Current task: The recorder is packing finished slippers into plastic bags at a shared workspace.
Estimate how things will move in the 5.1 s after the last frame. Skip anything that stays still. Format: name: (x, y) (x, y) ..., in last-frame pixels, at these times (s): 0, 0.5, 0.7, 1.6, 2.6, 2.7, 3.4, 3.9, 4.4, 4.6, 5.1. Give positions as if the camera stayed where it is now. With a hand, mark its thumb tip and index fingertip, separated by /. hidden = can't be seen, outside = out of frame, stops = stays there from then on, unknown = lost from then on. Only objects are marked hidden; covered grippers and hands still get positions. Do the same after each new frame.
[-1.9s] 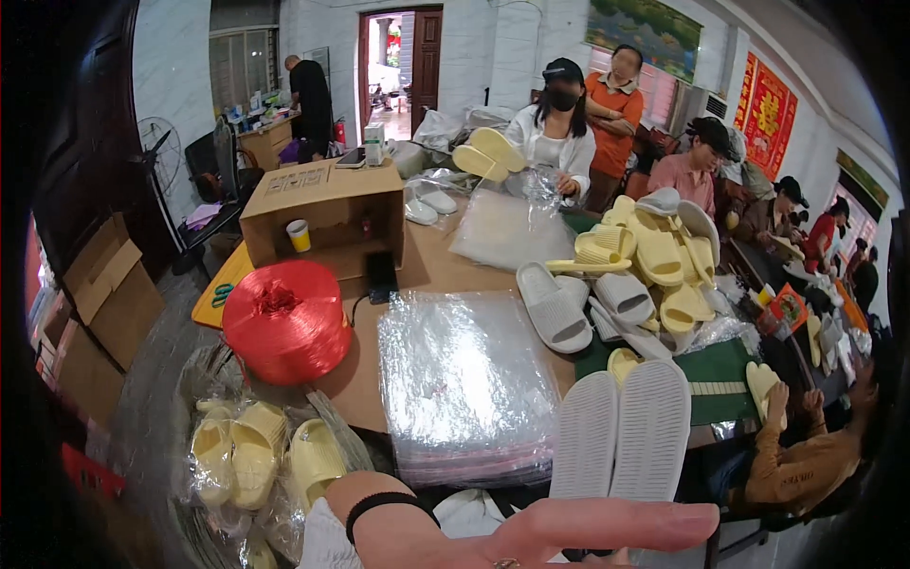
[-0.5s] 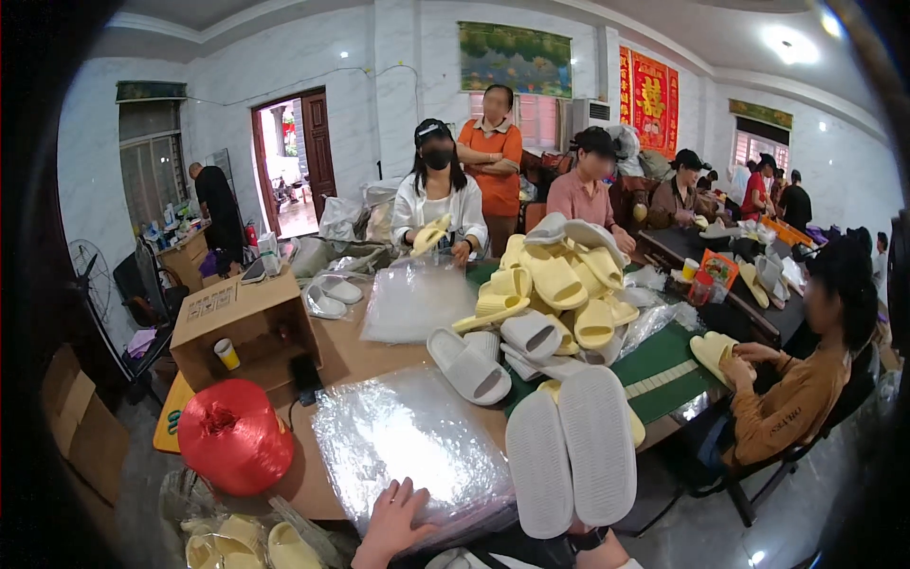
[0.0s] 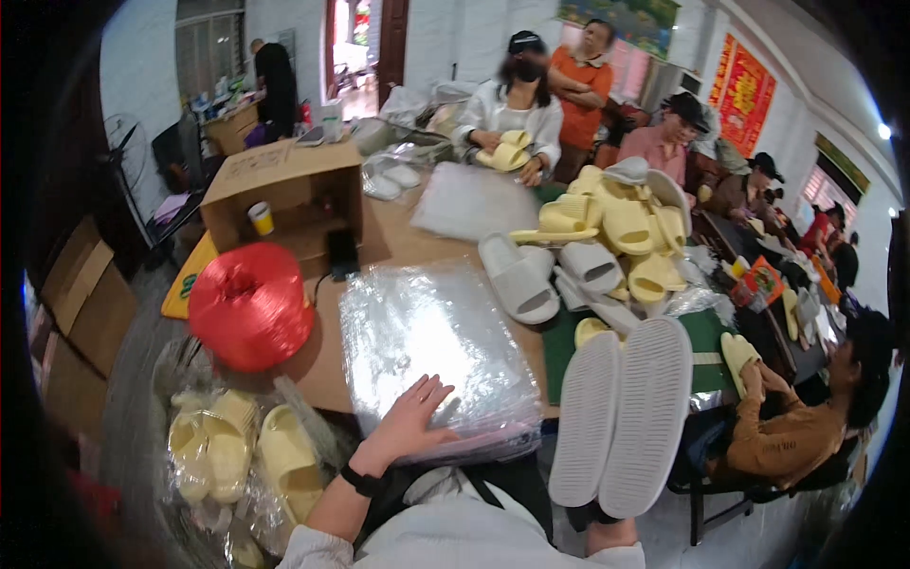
pair of light gray slippers: hidden hidden (582, 424) (612, 410) (556, 426) (553, 427) (527, 447) (459, 389) (452, 357) (440, 345) (438, 342)
left hand: (453, 437)/(447, 390) (444, 415)/(447, 400) (442, 403)/(443, 397) (442, 422)/(445, 408) (447, 420)/(447, 389) (444, 417)/(445, 392) (468, 407)/(478, 393) (473, 420)/(489, 404) (461, 418)/(483, 407) (449, 425)/(471, 415) (400, 401)/(378, 352)

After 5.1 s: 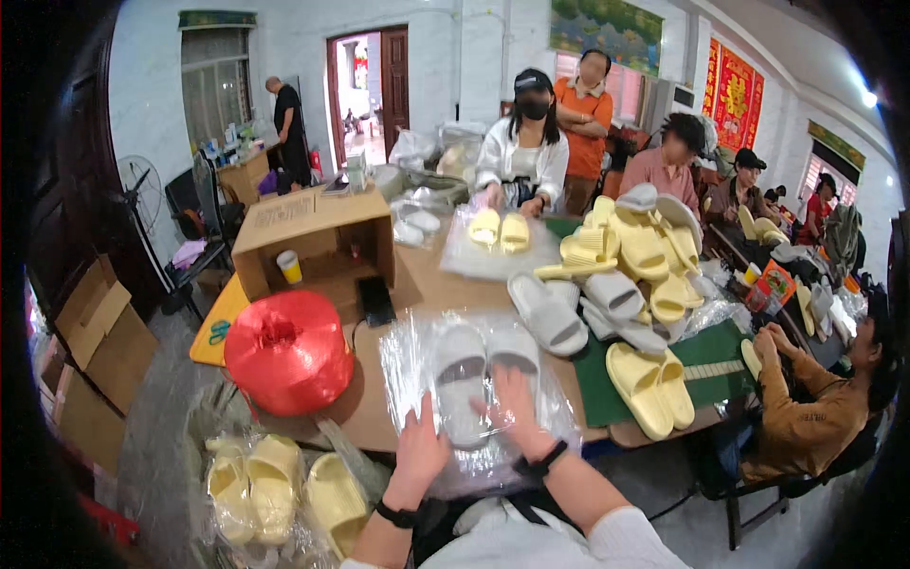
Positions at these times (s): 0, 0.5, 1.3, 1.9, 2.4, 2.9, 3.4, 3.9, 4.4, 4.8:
pair of light gray slippers: (483, 377) (492, 378) (492, 378) (492, 378) (492, 378) (492, 378) (492, 378) (492, 378) (498, 358) (501, 360)
clear plastic bag: (476, 391) (483, 391) (487, 389) (485, 392) (485, 387) (484, 393) (484, 393) (482, 385) (496, 364) (499, 367)
left hand: (448, 436)/(425, 391) (422, 445)/(424, 401) (418, 459)/(427, 448) (431, 425)/(425, 440) (492, 440)/(493, 417) (478, 439)/(475, 411) (467, 435)/(421, 412) (466, 435)/(431, 407) (465, 423)/(447, 403) (477, 436)/(464, 409)
right hand: (474, 405)/(496, 373) (488, 436)/(493, 403) (560, 443)/(555, 439) (555, 399)/(559, 406) (552, 406)/(558, 410) (496, 417)/(509, 387) (524, 409)/(546, 383) (521, 407)/(540, 381) (534, 408)/(554, 379) (519, 416)/(533, 402)

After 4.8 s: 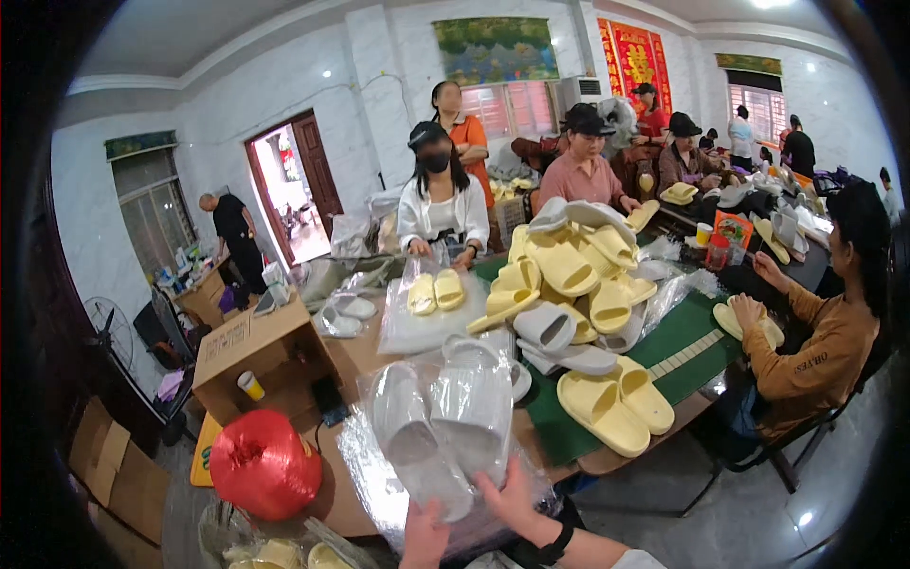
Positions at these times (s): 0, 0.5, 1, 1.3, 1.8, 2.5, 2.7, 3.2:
pair of light gray slippers: (442, 431) (406, 435) (290, 491) outside outside outside outside hidden
clear plastic bag: (442, 438) (421, 441) (290, 497) outside outside outside outside hidden
left hand: (444, 505)/(429, 481) (415, 506)/(410, 493) (285, 564)/(269, 543) outside outside outside (267, 554)/(261, 553) (351, 534)/(331, 514)
right hand: (476, 478)/(492, 460) (516, 435)/(512, 413) (443, 478)/(437, 472) (395, 554)/(403, 544) outside outside outside (557, 443)/(565, 429)

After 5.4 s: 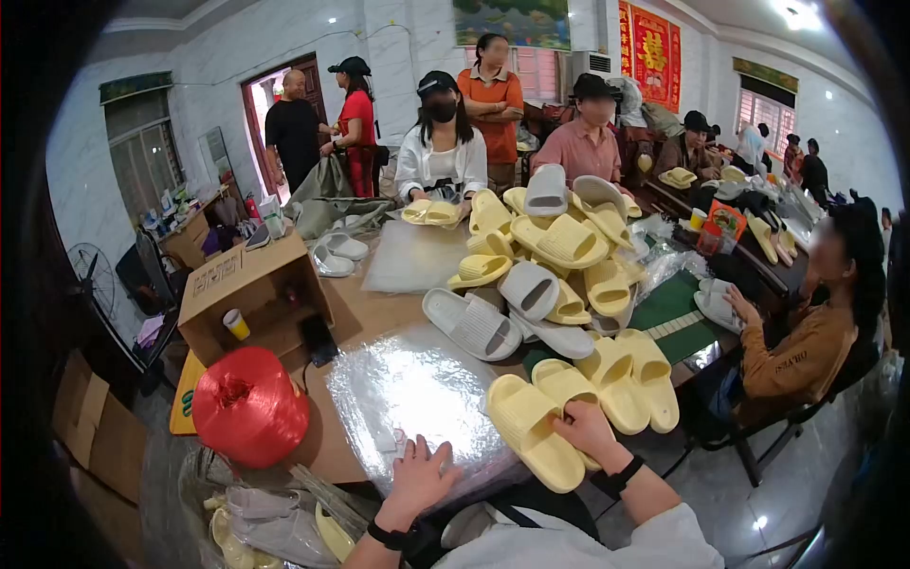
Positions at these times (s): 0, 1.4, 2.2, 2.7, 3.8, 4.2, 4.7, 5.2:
pair of yellow slippers: (552, 420) (610, 380) (499, 478) (468, 446) (438, 426) (422, 394) (434, 393) (434, 393)
clear plastic bag: (419, 413) (434, 418) (415, 407) (407, 388) (430, 408) (425, 407) (431, 419) (433, 423)
left hand: (459, 471)/(444, 446) (430, 456)/(428, 452) (455, 472)/(452, 449) (433, 451)/(428, 427) (476, 472)/(489, 460) (450, 476)/(457, 461) (402, 517)/(380, 471) (394, 519)/(395, 502)
right hand: (554, 420)/(566, 420) (583, 398)/(578, 385) (501, 475)/(517, 474) (467, 448)/(479, 446) (448, 451)/(432, 443) (419, 405)/(418, 399) (545, 447)/(538, 434) (516, 447)/(507, 439)

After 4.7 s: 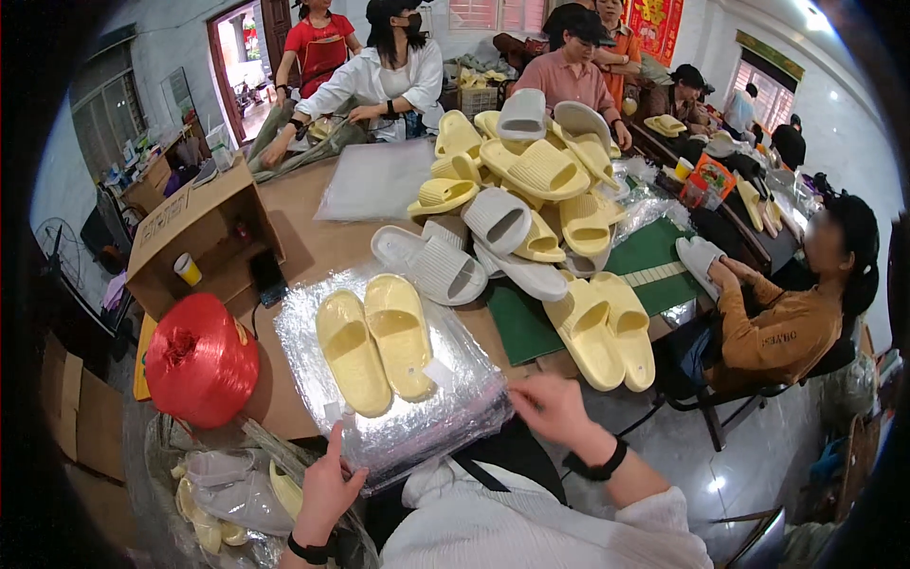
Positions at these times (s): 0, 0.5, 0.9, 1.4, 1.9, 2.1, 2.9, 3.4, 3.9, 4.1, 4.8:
pair of yellow slippers: (375, 343) (375, 343) (375, 343) (375, 343) (375, 343) (375, 343) (375, 343) (370, 334) (380, 333) (378, 327) outside
clear plastic bag: (387, 367) (396, 373) (390, 366) (381, 363) (386, 348) (389, 355) (378, 354) (376, 343) (375, 336) (380, 330) outside
left hand: (362, 476)/(336, 426) (353, 480)/(353, 461) (339, 439)/(335, 442) (371, 410)/(358, 377) (392, 408)/(385, 375) (394, 405)/(385, 371) (378, 407)/(337, 383) (372, 398)/(343, 367) (366, 418)/(368, 389) (397, 425)/(393, 398) outside/(222, 564)
right hand: (512, 402)/(506, 388) (481, 400)/(471, 391) (475, 360)/(475, 355) (455, 351)/(462, 348) (383, 396)/(374, 367) (393, 383)/(396, 348) (413, 369)/(422, 336) (416, 368)/(427, 330) (419, 372)/(433, 344) (420, 372)/(426, 356) (394, 441)/(384, 430)

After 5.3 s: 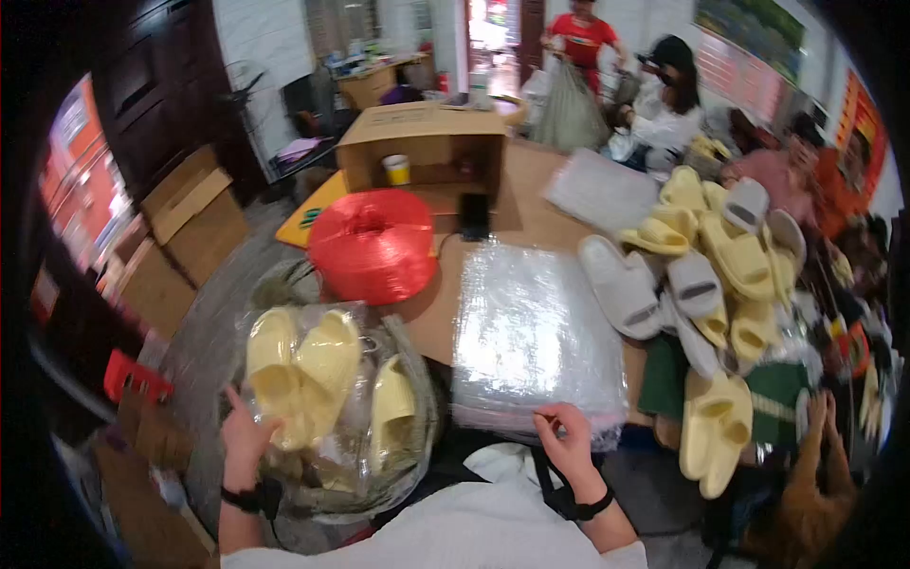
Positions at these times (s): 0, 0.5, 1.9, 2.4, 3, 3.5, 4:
pair of yellow slippers: (715, 431) (715, 424) (589, 458) (675, 456) (575, 459) (559, 411) (522, 334)
left hand: (276, 424)/(230, 384) (504, 412)/(530, 355) (536, 363)/(536, 360) (527, 406)/(540, 377) (545, 369)/(551, 364) (548, 398)/(559, 391) (529, 398)/(549, 389)
right hand: (538, 418)/(539, 413) (696, 422)/(711, 420) (610, 462)/(612, 441) (675, 454)/(675, 440) (598, 460)/(595, 443) (563, 412)/(575, 428) (524, 333)/(533, 341)

